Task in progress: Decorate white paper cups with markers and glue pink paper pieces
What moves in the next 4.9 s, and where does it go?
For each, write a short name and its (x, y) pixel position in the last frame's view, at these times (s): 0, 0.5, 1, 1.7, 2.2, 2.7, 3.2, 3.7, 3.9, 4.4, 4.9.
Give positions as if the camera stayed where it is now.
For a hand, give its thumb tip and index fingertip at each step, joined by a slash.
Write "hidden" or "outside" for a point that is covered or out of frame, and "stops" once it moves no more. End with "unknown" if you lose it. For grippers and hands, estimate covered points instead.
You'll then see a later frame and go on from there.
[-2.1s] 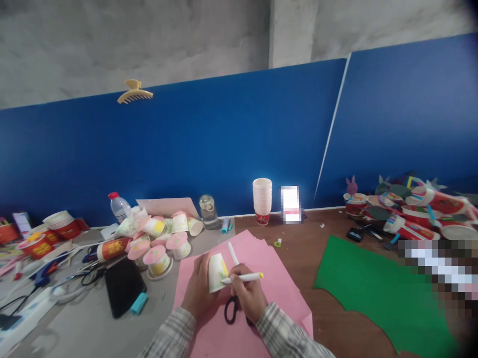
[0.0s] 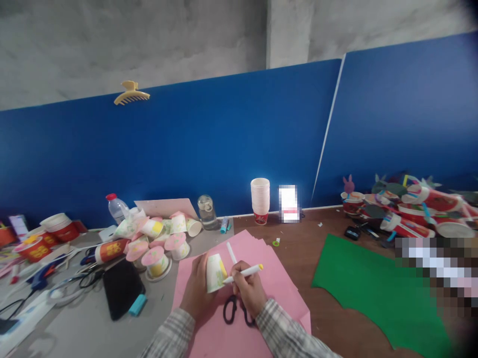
white marker with yellow end: (243, 274) (243, 273) (242, 276) (232, 292) (233, 294) (248, 279) (240, 286) stops
right hand: (233, 272)/(234, 279) (234, 270)/(235, 278) (232, 273)/(232, 279) (228, 287)/(220, 271) (228, 290)/(222, 278) (238, 270)/(234, 258) (229, 282)/(224, 282) stops

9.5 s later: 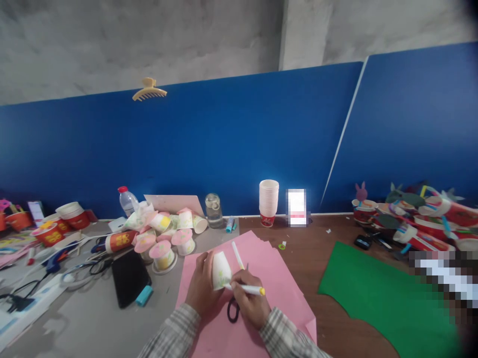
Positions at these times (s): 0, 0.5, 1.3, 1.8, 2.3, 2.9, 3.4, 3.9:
right hand: (234, 282)/(231, 289) (234, 281)/(231, 288) (231, 286)/(227, 289) (231, 286)/(227, 290) (236, 279)/(230, 269) (235, 288)/(226, 277) unknown

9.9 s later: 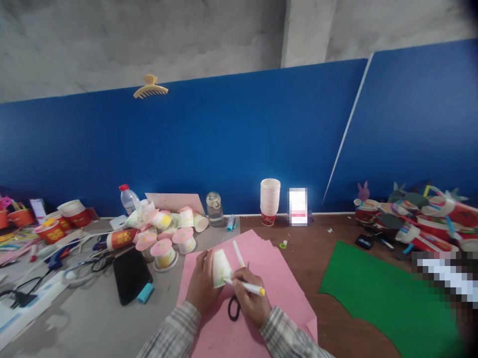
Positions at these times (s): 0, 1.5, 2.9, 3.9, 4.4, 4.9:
right hand: (235, 280)/(231, 284) (236, 276)/(232, 265) (236, 279)/(230, 274) (230, 283)/(225, 281) stops

